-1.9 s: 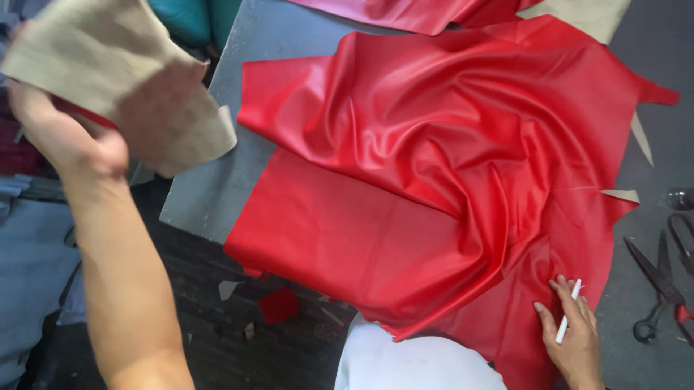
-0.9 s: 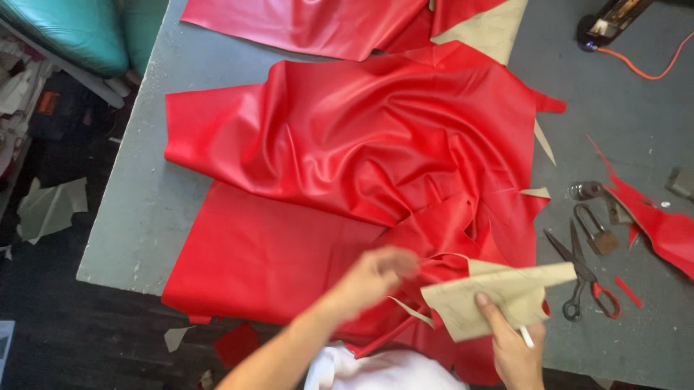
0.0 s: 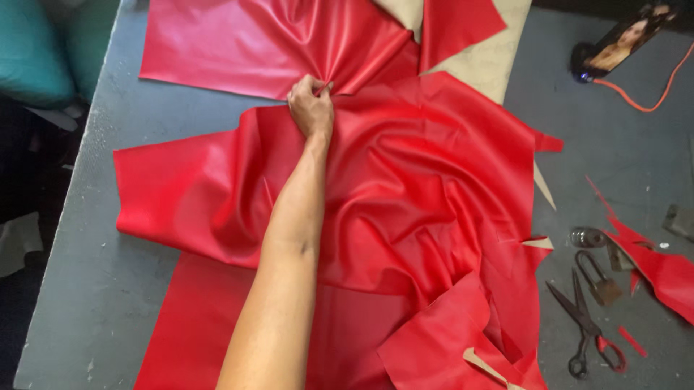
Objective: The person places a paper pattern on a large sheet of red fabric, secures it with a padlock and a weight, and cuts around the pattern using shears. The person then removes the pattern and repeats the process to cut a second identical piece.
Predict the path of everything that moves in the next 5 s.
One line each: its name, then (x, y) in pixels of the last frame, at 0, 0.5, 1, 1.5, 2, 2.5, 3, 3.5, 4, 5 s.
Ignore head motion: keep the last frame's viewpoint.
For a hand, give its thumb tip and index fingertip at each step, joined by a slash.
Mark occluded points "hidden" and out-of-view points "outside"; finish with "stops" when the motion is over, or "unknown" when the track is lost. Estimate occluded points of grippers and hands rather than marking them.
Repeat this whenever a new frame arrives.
large red fabric sheet: (347, 249) (347, 249) (389, 216) (377, 264) (352, 236) (311, 239) (284, 228) (286, 217) (277, 194) (292, 202)
ragged beige-backed red fabric offcut: (466, 358) (574, 384) (596, 372) hidden hidden hidden hidden hidden hidden hidden
white marking pen: outside outside (661, 381) (685, 278) outside (497, 132) (451, 125) (421, 200) (477, 280) (619, 312)
glossy pinkish-red fabric sheet: (271, 46) (281, 37) (337, 90) stops
left hand: (327, 75)/(318, 80) (298, 116)/(297, 110) (369, 260)/(358, 245) (382, 296)/(357, 280) (308, 276)/(281, 267) (182, 249)/(155, 231) (167, 202)/(145, 183) (181, 181)/(160, 161) (326, 204)/(318, 177) (470, 316)/(461, 275)
right hand: (512, 351)/(534, 337) outside/(614, 384) outside/(625, 378) outside (643, 174)/(644, 156) (473, 146)/(472, 123) (445, 126)/(448, 110) (413, 206)/(419, 184) (460, 280)/(465, 255) (624, 297)/(632, 283)

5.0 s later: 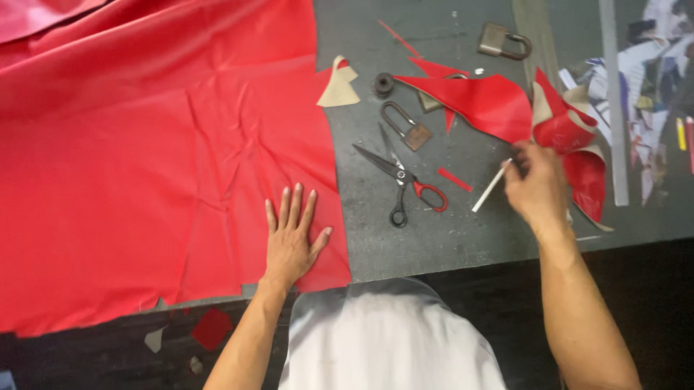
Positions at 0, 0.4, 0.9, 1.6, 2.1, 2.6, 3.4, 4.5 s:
white marking pen: (491, 186) (480, 170) stops
triangular beige-backed red fabric piece: (485, 104) (495, 95) (445, 135) (303, 251) (270, 217) (383, 153) (415, 138) (415, 138)
curved beige pattern with red back: (566, 130) (566, 130) (566, 130) (566, 130) (566, 130) (539, 145) (556, 114) (480, 217)
left hand: (331, 228)/(312, 189) (347, 239)/(331, 195) (340, 243)/(323, 199) (291, 298)/(292, 232) (268, 227)/(272, 213) (381, 182)/(368, 144) (519, 164)/(512, 128) (462, 212)/(468, 189)
right hand: (506, 166)/(516, 147) (524, 122)/(545, 105) (466, 149)/(475, 137) (292, 236)/(292, 224) (365, 223)/(369, 203) (572, 161)/(584, 151) (636, 70)/(634, 44) (487, 217)/(485, 182)

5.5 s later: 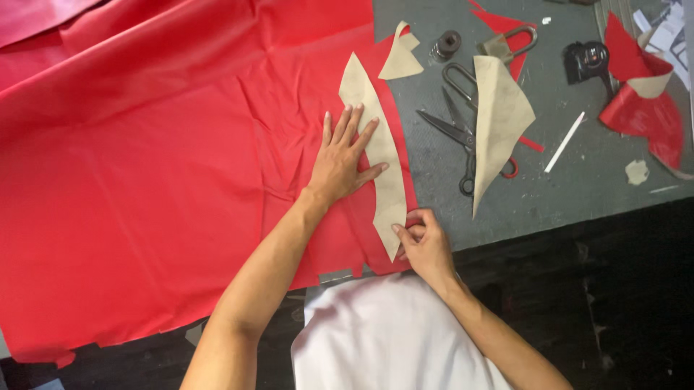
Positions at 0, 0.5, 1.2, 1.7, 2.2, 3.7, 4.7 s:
triangular beige-backed red fabric piece: (499, 119) (499, 119) (499, 119) (499, 119) (499, 119) (492, 101) (534, 51)
curved beige pattern with red back: (382, 152) (373, 149) (367, 144) (367, 127) (374, 146) (378, 143) (374, 137)
rusty long-shackle padlock: (460, 82) (460, 82) (460, 82) (460, 82) (460, 82) (460, 82) (486, 34)
shears with red and black handles: (466, 140) (466, 140) (466, 140) (466, 140) (466, 140) (442, 128) (488, 90)
brass padlock: (505, 44) (505, 44) (505, 44) (505, 44) (505, 44) (505, 44) (510, 8)
left hand: (384, 166)/(374, 118) (381, 165)/(378, 119) (381, 181)/(373, 135) (383, 194)/(378, 143) (381, 187)/(377, 146) (380, 198)/(377, 143) (382, 195)/(378, 139)
right hand: (396, 227)/(406, 218) (386, 231)/(391, 198) (389, 219)/(390, 182) (403, 200)/(405, 169) (383, 205)/(384, 159) (427, 133)/(448, 90) (478, 85)/(493, 49)

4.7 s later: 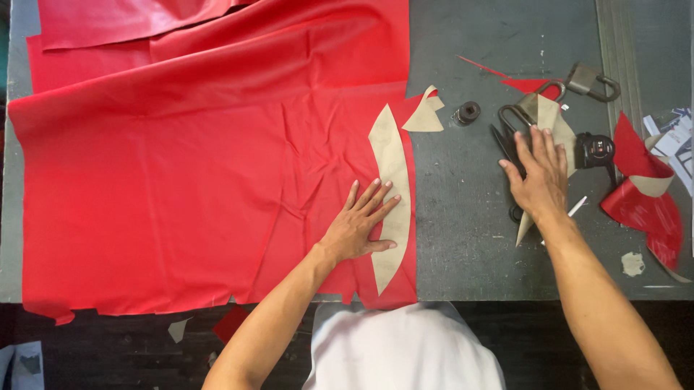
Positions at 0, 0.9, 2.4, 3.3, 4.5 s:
large red fabric sheet: (217, 163) (205, 167) (203, 187) stops
triangular beige-backed red fabric piece: (556, 141) (475, 154) stops
curved beige pattern with red back: (395, 197) (376, 179) (377, 196) (371, 208) (368, 218)
rusty long-shackle padlock: (512, 120) (457, 137) stops
shears with red and black handles: (510, 168) (490, 184) stops
brass padlock: (538, 100) (509, 111) stops
left hand: (396, 248)/(400, 196) (365, 124)/(367, 97) (368, 179)/(377, 159) (380, 278)/(394, 232) (380, 283)/(396, 239)
right hand: (501, 162)/(518, 133) (419, 188)/(424, 163) (399, 275)/(426, 251) (379, 300)/(402, 273) (371, 304)/(388, 277)

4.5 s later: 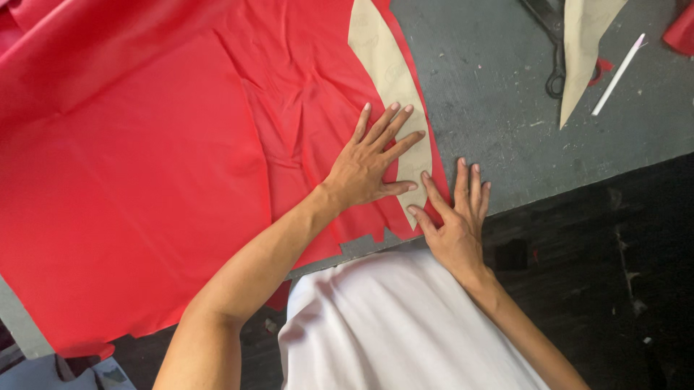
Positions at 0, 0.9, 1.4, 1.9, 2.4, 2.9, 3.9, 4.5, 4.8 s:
curved beige pattern with red back: (403, 103) (356, 76) stops
round metal weight: outside outside outside (422, 125) (409, 115) stops
rusty long-shackle padlock: outside outside outside outside outside outside outside (361, 8) (359, 6)
left hand: (416, 187)/(424, 131) (413, 177)/(422, 102) (409, 178)/(420, 97) (413, 181)/(427, 94) (398, 114)/(407, 85) (399, 102)/(395, 64) (389, 106)/(373, 62) (390, 94)/(378, 49) (391, 97)/(387, 52)
right hand: (410, 212)/(423, 178) outside outside (424, 158)/(424, 123) (522, 74)/(534, 40) outside outside (363, 28)/outside (358, 24)/outside

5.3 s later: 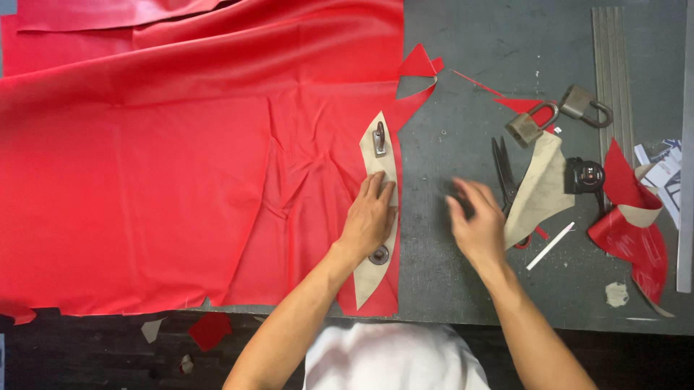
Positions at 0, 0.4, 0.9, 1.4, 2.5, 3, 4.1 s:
triangular beige-backed red fabric piece: (540, 187) (540, 187) (540, 187) (524, 175) (577, 171) (566, 179) hidden
shears with red and black handles: (507, 190) (507, 190) (507, 190) (507, 190) (507, 190) (464, 183) (288, 380)
left hand: (391, 208)/(391, 180) (395, 263)/(392, 221) (359, 265)/(376, 229) (350, 271)/(374, 222) (343, 275)/(365, 226) (342, 272)/(366, 223) (333, 282)/(360, 235)
right hand: (449, 203)/(456, 181) (490, 251)/(506, 233) (483, 252)/(501, 232) (526, 240)/(530, 229) (558, 196)/(574, 184) (474, 218)/(488, 200) outside

